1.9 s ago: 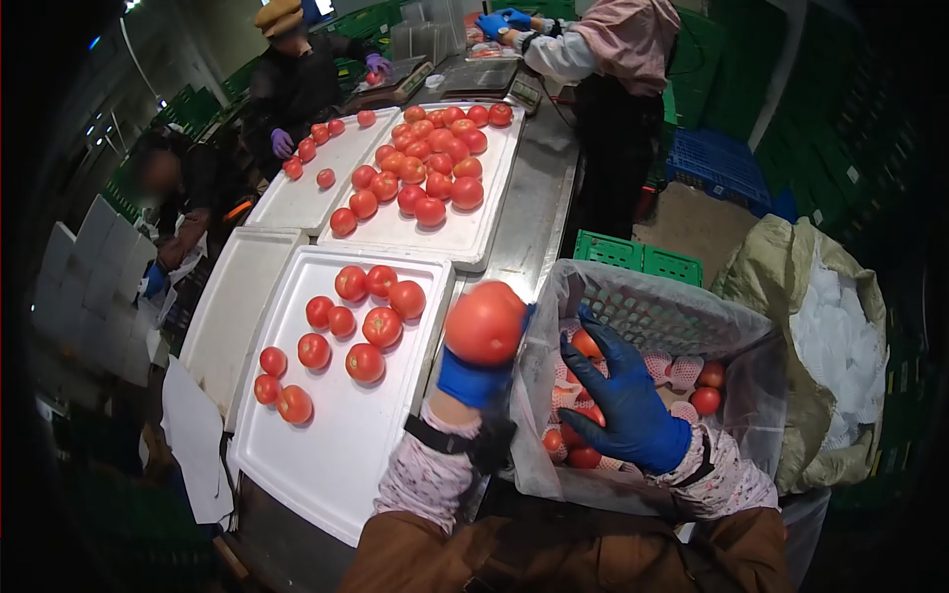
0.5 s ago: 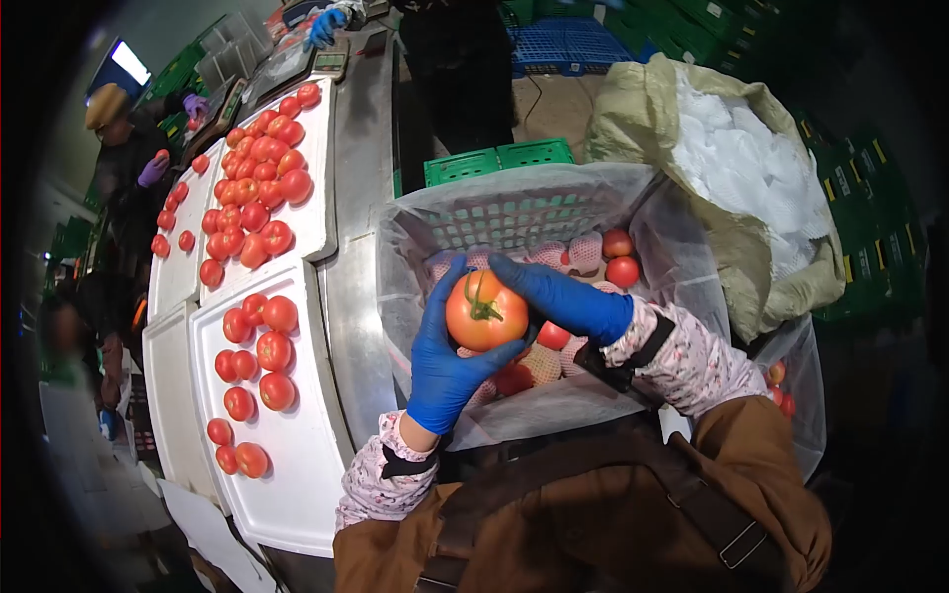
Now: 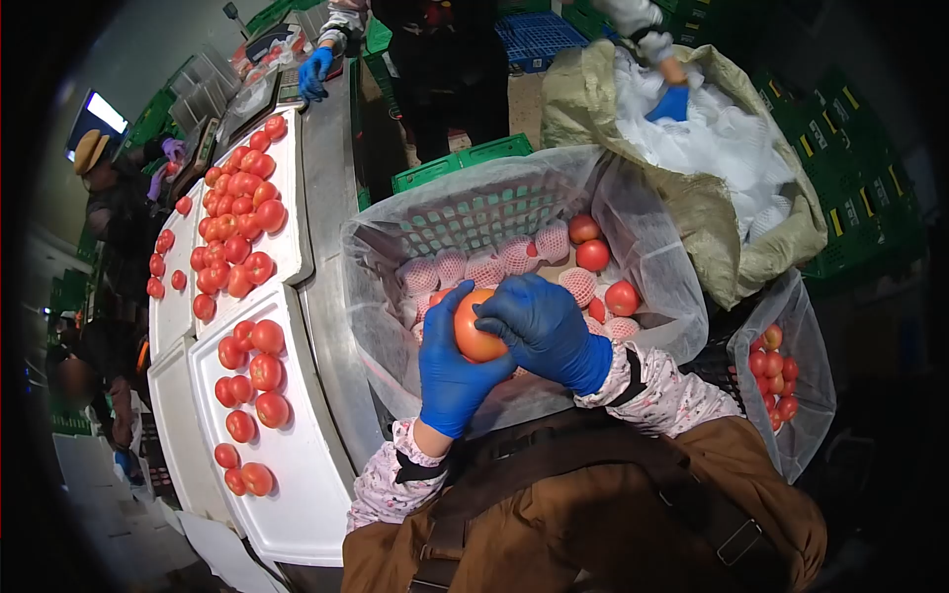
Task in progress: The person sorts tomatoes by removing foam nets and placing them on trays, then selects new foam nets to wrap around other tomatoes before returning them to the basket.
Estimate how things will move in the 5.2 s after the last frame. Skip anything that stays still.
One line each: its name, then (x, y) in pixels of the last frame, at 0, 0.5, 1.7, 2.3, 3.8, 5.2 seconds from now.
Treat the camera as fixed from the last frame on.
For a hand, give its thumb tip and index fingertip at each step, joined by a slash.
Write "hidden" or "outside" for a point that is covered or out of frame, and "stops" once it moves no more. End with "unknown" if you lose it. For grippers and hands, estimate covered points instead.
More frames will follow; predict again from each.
orange-red tomato: (479, 326) (475, 323) (220, 283) (219, 296) stops
red tomato: (470, 358) (470, 358) (470, 358) (463, 355) (232, 406) (240, 394)
red tomato with stem: (438, 305) (438, 305) (438, 305) (438, 305) (446, 307) (330, 347)
left hand: (515, 349)/(467, 290) (433, 313)/(469, 303) (213, 287)/(216, 282) (261, 356)/(280, 336) (222, 414)/(230, 391) (331, 355)/(304, 323)
right hand: (490, 320)/(486, 315) (502, 370)/(477, 288) (478, 301)/(464, 278) (468, 371)/(446, 340) (452, 323)/(432, 295) (409, 307)/(411, 315)

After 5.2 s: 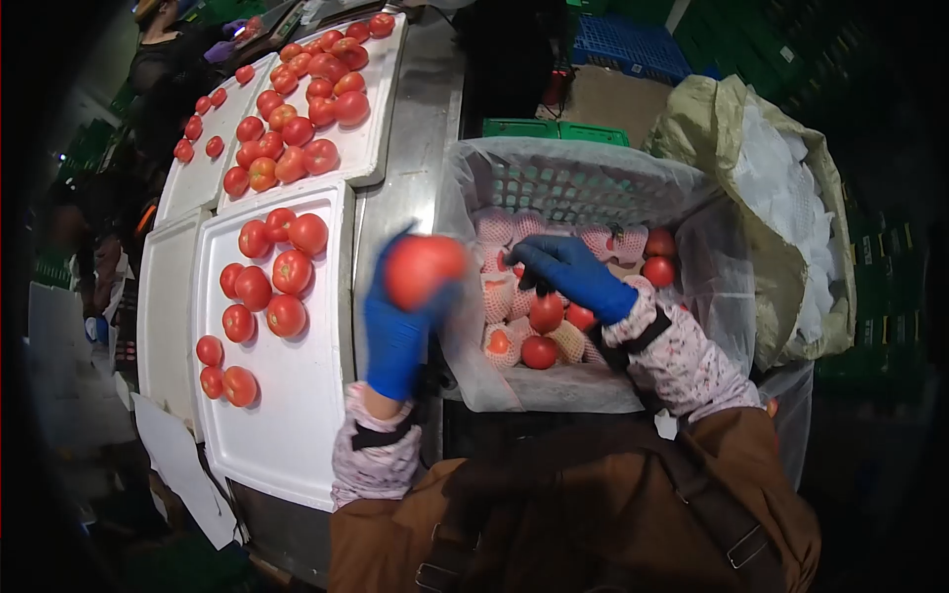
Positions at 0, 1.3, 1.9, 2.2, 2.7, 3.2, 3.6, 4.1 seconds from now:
red tomato with stem: (426, 273) (257, 255) (257, 255) (257, 255) hidden hidden hidden hidden
red tomato: (546, 313) (440, 292) (259, 293) (272, 235) (272, 235) hidden hidden hidden
small red tomato: (540, 351) (540, 351) (534, 354) (535, 338) (604, 273) (774, 374) (765, 476) hidden
left hand: (435, 283)/(408, 234) (473, 311)/(438, 250) (239, 304)/(253, 284) (297, 297)/(294, 261) (538, 339)/(533, 276) (755, 322)/(752, 295) (626, 334)/(637, 311) (605, 351)/(610, 331)
right hand: (524, 259)/(515, 267) (511, 280)/(490, 301) (548, 372)/(522, 347) (536, 350)/(523, 325) (628, 239)/(571, 278) (789, 376)/(768, 360) (772, 493)/(772, 467) (802, 455)/(800, 445)

